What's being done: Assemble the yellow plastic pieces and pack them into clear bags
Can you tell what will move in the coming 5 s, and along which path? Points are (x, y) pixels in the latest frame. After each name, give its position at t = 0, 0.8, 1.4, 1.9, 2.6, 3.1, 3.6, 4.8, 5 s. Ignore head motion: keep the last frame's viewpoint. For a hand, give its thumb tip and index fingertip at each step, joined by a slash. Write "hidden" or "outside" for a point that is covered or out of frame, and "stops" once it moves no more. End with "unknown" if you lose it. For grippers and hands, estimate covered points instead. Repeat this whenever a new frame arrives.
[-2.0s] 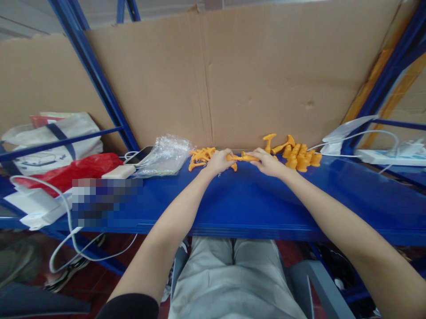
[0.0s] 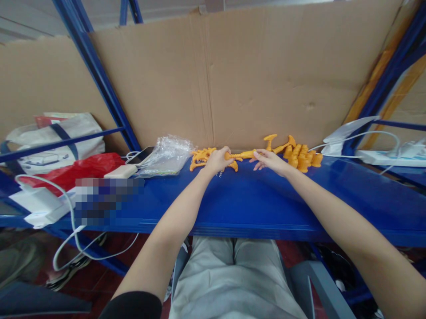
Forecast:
right hand: (250, 152)/(249, 153) (251, 158)/(249, 150) (250, 154)/(254, 160) (250, 157)/(250, 153) (249, 155)/(249, 153) (248, 152)/(253, 158) stops

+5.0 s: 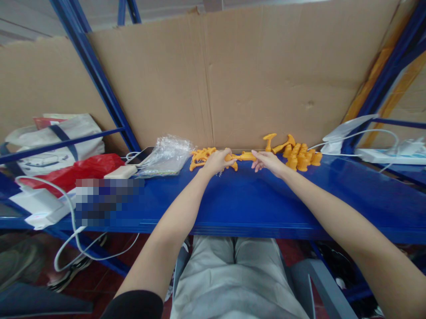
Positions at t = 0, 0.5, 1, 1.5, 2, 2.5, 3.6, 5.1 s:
yellow T-shaped corkscrew handle: (231, 158) (231, 158) (232, 158) (237, 160) (260, 133) (239, 135) (259, 145) (259, 145)
yellow plastic corkscrew sleeve: (248, 157) (248, 157) (250, 157) (248, 162) (256, 149) (236, 148) (247, 150) (247, 150)
left hand: (234, 159)/(230, 158) (234, 160)/(230, 158) (236, 161)/(232, 159) (240, 162)/(242, 153) (230, 168)/(234, 162) (224, 167)/(227, 165) (225, 165)/(227, 162) (227, 153)/(230, 150)
right hand: (249, 150)/(253, 160) (249, 151)/(253, 161) (243, 161)/(241, 156) (242, 163)/(244, 164) (256, 141)/(257, 142) (238, 142)/(238, 143) (257, 140)/(259, 143) (268, 158)/(267, 152)

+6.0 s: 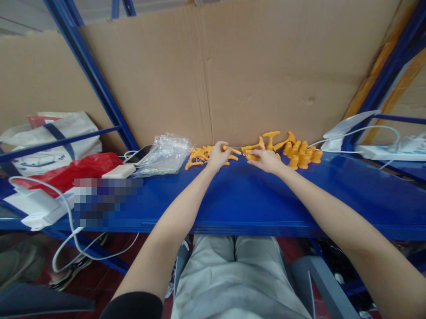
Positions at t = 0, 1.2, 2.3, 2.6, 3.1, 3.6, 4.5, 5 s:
right hand: (248, 160)/(246, 154) (250, 158)/(249, 149) (254, 141)/(252, 155) (252, 149)/(251, 147) (252, 144)/(253, 156) (250, 151)/(254, 151) (249, 152)/(253, 151) (252, 141)/(253, 155)

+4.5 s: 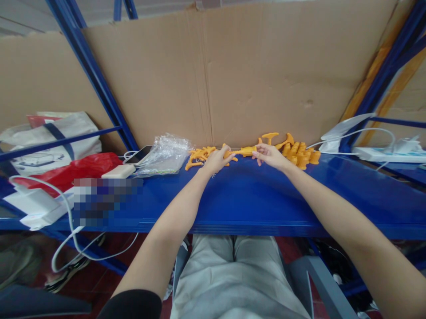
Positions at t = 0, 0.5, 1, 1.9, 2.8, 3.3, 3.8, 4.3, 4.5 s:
yellow T-shaped corkscrew handle: (227, 152) (228, 151) (228, 151) (228, 152) (231, 153) (230, 149) (235, 135) (238, 137) (239, 136)
yellow plastic corkscrew sleeve: (248, 152) (249, 151) (248, 151) (248, 152) (248, 159) (243, 155) (236, 149) stops
left hand: (232, 154)/(230, 153) (235, 153)/(231, 151) (234, 154)/(230, 152) (234, 155)/(231, 152) (234, 159)/(235, 153) (233, 155)/(235, 144) (226, 162)/(226, 160) (227, 163)/(228, 161) (226, 163)/(227, 164)
right hand: (248, 153)/(252, 152) (252, 142)/(252, 156) (249, 151)/(250, 153) (249, 148)/(254, 159) (247, 163)/(246, 159) (237, 156)/(238, 156) (235, 143)/(237, 145) (238, 144)/(242, 143) (241, 144)/(243, 144)

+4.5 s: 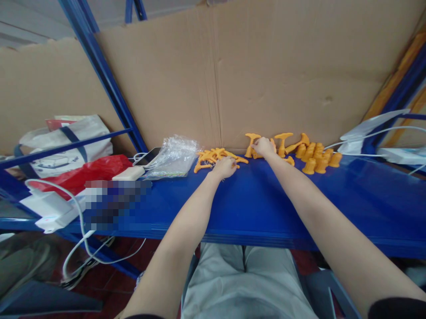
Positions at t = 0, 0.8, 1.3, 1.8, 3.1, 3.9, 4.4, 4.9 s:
yellow T-shaped corkscrew handle: (253, 137) (273, 144) stops
yellow T-shaped corkscrew handle: hidden (232, 165) (233, 167) (241, 163) (246, 170) (245, 168) (238, 163) (239, 162)
yellow plastic corkscrew sleeve: (309, 167) (309, 167) (305, 168) (302, 169) (270, 167) (272, 159) (271, 157) (266, 160)
left hand: (235, 166)/(236, 167) (232, 164)/(232, 167) (232, 165)/(232, 166) (235, 155)/(239, 155) (249, 166)/(245, 163) (246, 164)/(243, 165) (239, 166)/(237, 163) (240, 163)/(240, 163)
right hand: (252, 145)/(253, 145) (298, 151)/(299, 153) unknown

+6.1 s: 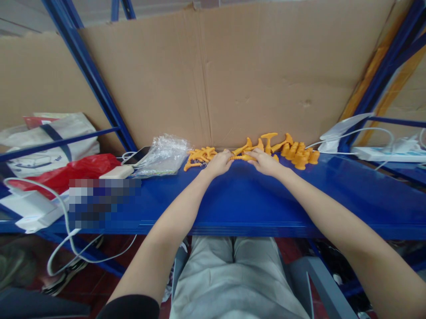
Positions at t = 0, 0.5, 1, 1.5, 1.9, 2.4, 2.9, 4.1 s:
right hand: (248, 160)/(241, 154) (247, 161)/(240, 155) (250, 157)/(248, 149) (248, 157)/(249, 154) (248, 152)/(253, 160) (248, 146)/(253, 158) (246, 153)/(250, 157) (244, 160)/(245, 153)

